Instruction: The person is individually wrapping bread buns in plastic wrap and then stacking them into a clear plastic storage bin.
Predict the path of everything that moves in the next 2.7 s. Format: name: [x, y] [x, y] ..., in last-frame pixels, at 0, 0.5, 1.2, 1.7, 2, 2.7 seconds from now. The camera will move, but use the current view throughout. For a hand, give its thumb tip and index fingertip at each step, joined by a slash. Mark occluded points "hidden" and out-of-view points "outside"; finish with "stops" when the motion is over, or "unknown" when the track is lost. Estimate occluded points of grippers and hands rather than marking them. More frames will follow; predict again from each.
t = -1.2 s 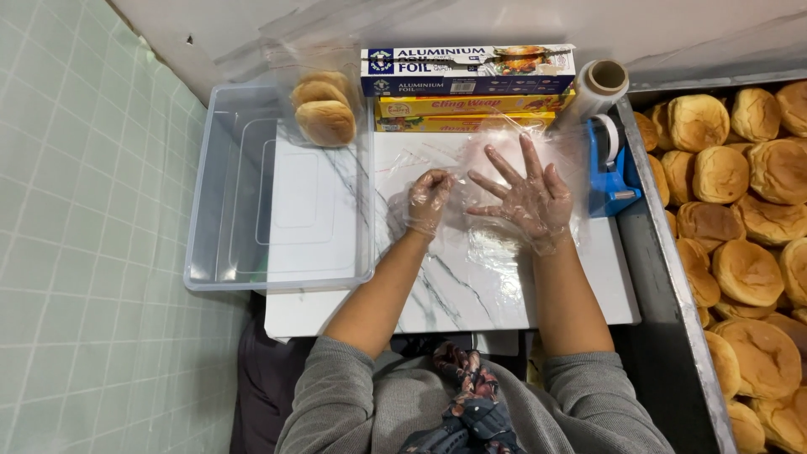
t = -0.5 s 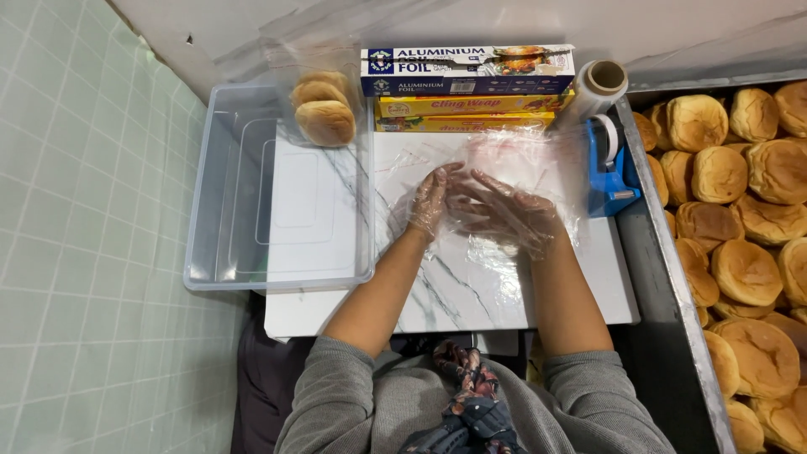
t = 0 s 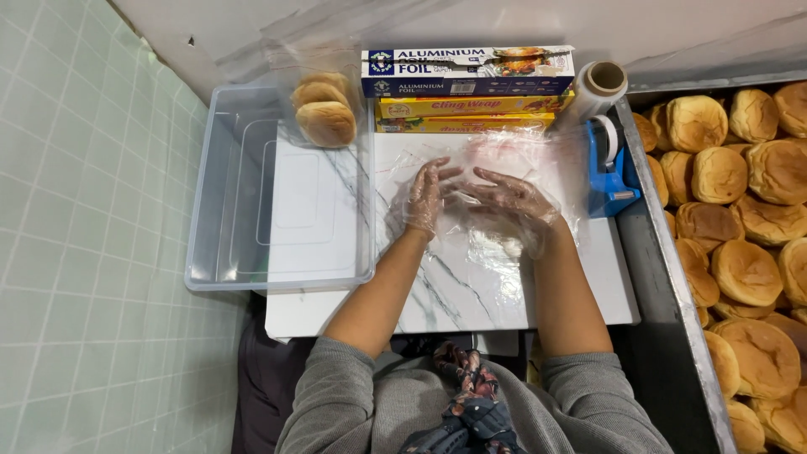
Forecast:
clear plastic bag: [439, 187] [437, 184] [440, 185] [433, 185] [424, 186] [421, 186]
left hand: [429, 163]/[446, 156] [444, 175]/[437, 151] [450, 173]/[450, 158] [439, 170]/[444, 172] [429, 164]/[433, 166] [424, 164]/[426, 163]
right hand: [494, 200]/[474, 168] [535, 162]/[513, 136] [511, 183]/[492, 181] [513, 189]/[476, 177] [506, 196]/[483, 165] [541, 168]/[540, 138]

